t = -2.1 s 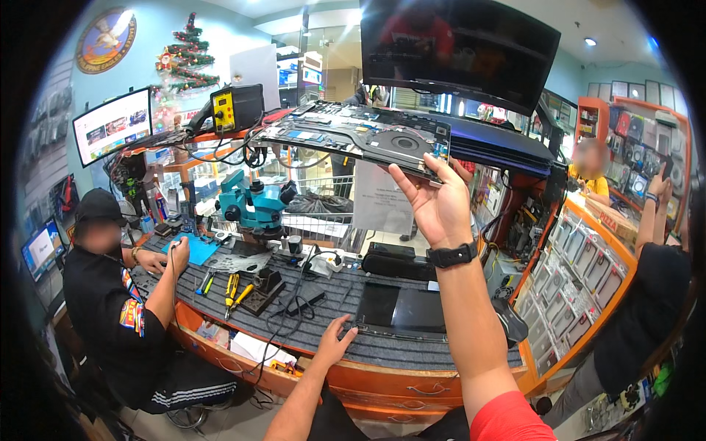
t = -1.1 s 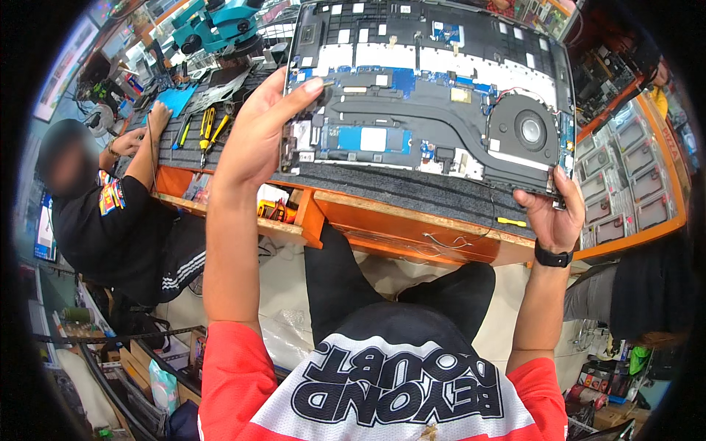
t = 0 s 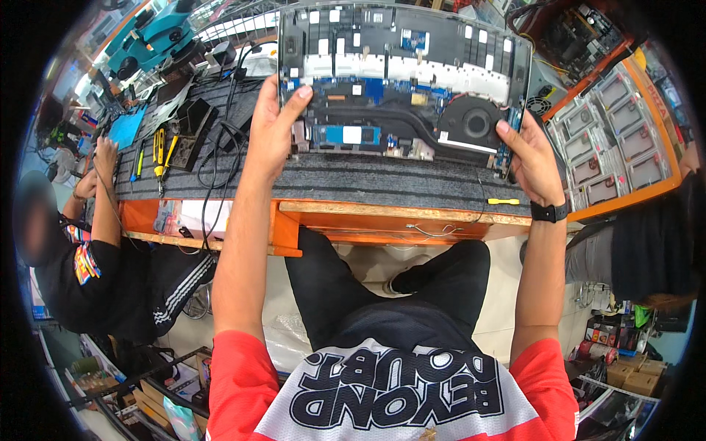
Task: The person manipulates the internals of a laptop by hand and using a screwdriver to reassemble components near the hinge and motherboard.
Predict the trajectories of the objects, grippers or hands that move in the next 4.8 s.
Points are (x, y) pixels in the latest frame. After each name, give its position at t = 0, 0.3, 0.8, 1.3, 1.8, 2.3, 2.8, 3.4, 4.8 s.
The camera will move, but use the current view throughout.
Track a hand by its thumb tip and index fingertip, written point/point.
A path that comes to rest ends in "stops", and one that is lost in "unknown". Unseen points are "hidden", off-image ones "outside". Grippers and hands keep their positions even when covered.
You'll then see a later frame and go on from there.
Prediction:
open laptop base with exposed motherboard: (403, 88) (407, 66) (402, 80) (401, 92) (399, 96) (399, 98) (402, 97) (407, 102) (404, 103)
left hand: (306, 86)/(303, 77) (321, 64)/(313, 49) (335, 76)/(327, 66) (335, 90)/(328, 81) (335, 91)/(327, 81) (335, 95)/(325, 84) (325, 91)/(319, 82) (319, 93)/(311, 81) (314, 94)/(303, 82)
right hand: (503, 122)/(494, 101) (503, 87)/(496, 74) (501, 96)/(494, 84) (494, 102)/(486, 92) (492, 105)/(485, 95) (490, 107)/(484, 97) (484, 107)/(479, 95) (490, 115)/(487, 97) (488, 118)/(487, 99)

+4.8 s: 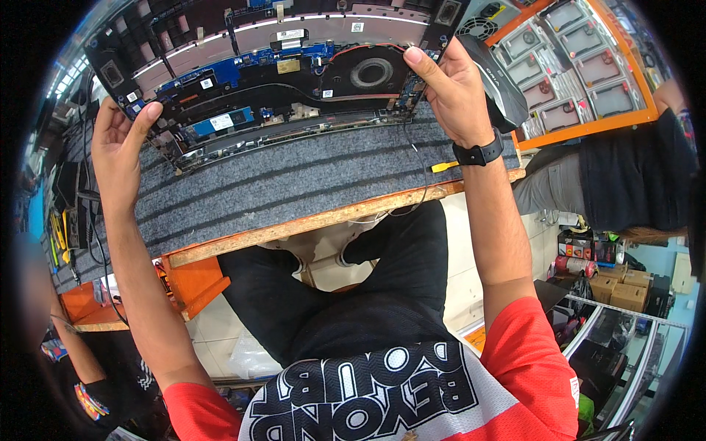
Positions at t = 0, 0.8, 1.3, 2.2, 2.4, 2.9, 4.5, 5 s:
open laptop base with exposed motherboard: (274, 68) (275, 71) (274, 73) (276, 77) (277, 78) (276, 79) (276, 76) (279, 84)
left hand: (156, 107)/(144, 96) (156, 108)/(145, 95) (158, 110)/(145, 97) (157, 117)/(143, 95) (157, 121)/(143, 99) (153, 125)/(141, 101) (146, 127)/(133, 104) (157, 124)/(142, 106)
right hand: (411, 55)/(405, 29) (413, 60)/(409, 33) (414, 64)/(410, 38) (416, 72)/(414, 44) (417, 73)/(414, 46) (420, 75)/(417, 48) (421, 103)/(421, 100) (414, 110)/(419, 102)

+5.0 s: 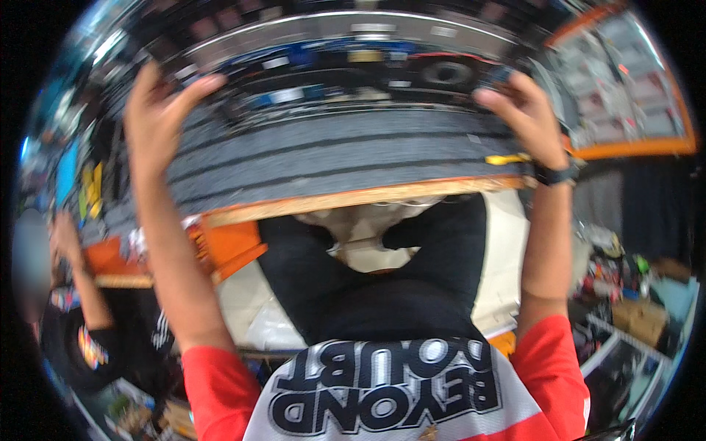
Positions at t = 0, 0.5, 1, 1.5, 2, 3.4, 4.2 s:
open laptop base with exposed motherboard: (347, 53) (369, 48) (337, 43) (313, 39) (319, 37) (313, 44) (309, 47)
left hand: (211, 80)/(195, 61) (231, 72)/(217, 37) (231, 76)/(217, 35) (199, 85)/(183, 72) (249, 129)/(233, 121) (249, 162)/(247, 151) (238, 130)/(226, 116)
right hand: (479, 99)/(483, 92) (500, 87)/(496, 80) unknown

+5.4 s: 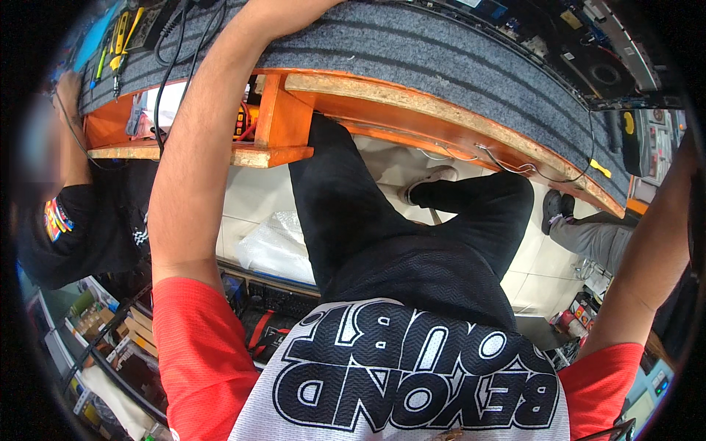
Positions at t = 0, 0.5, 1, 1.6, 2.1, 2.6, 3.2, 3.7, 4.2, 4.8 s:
open laptop base with exposed motherboard: (563, 39) (554, 36) outside outside outside outside outside outside stops
left hand: outside outside outside outside outside (332, 11)/(341, 1) (351, 13)/(341, 3) (341, 17)/(347, 3) (343, 22)/(347, 7) (345, 23)/(352, 5)

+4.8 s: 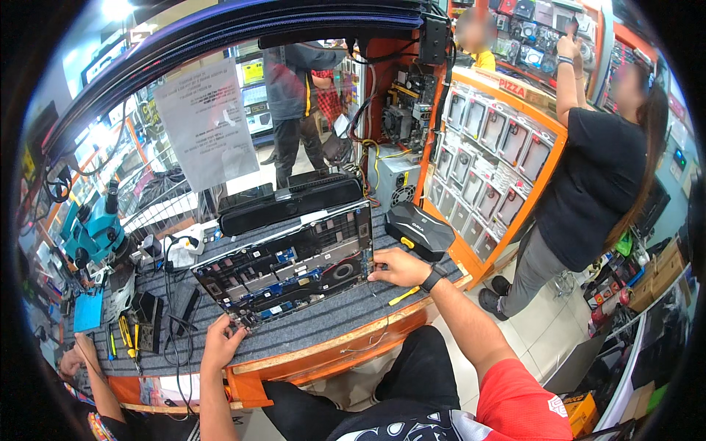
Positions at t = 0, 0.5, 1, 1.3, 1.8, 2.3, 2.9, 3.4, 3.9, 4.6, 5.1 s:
open laptop base with exposed motherboard: (290, 267) (288, 269) (305, 261) (307, 257) (301, 255) (302, 258) (302, 258) (290, 268) (318, 289) (312, 306) (309, 307)
left hand: (245, 332)/(242, 322) (246, 332)/(244, 322) (260, 328)/(253, 322) (264, 326)/(254, 323) (262, 326)/(250, 325) (257, 326)/(254, 317) (259, 325)/(259, 314) (263, 327)/(259, 320) (259, 340)/(264, 325) stops
right hand: (370, 280)/(377, 270) (370, 278)/(378, 267) (382, 272)/(386, 265) (387, 271)/(394, 263) (384, 270)/(388, 263) (383, 270)/(391, 263) (396, 259)/(391, 244) (416, 155)/(408, 147) (327, 175)/(329, 177) (267, 240)/(262, 237) (250, 247)/(247, 244)

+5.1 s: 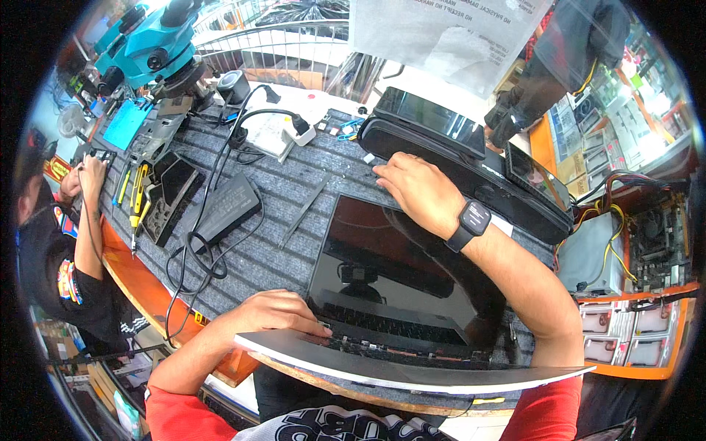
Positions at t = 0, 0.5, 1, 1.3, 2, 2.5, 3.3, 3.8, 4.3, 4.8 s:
open laptop base with exposed motherboard: (406, 366) (408, 363) (412, 364) (414, 364) (427, 351) (434, 307) (436, 281) (429, 279) stops
dark gray screwdriver with silver tip: (513, 345) (513, 345) (513, 345) (513, 345) (513, 345) (513, 345) (513, 345) (522, 339) (534, 404) (447, 390)
left hand: (300, 355)/(324, 330) (299, 356)/(324, 329) (298, 357)/(325, 329) (301, 356)/(327, 329) (307, 348)/(323, 327) (307, 324)/(316, 314) (302, 303)/(317, 288) (299, 301)/(312, 288) stops
right hand: (385, 186)/(383, 175) (391, 185)/(391, 179) (395, 186)/(400, 177) (399, 186)/(406, 177) (491, 128)/(481, 131) unknown

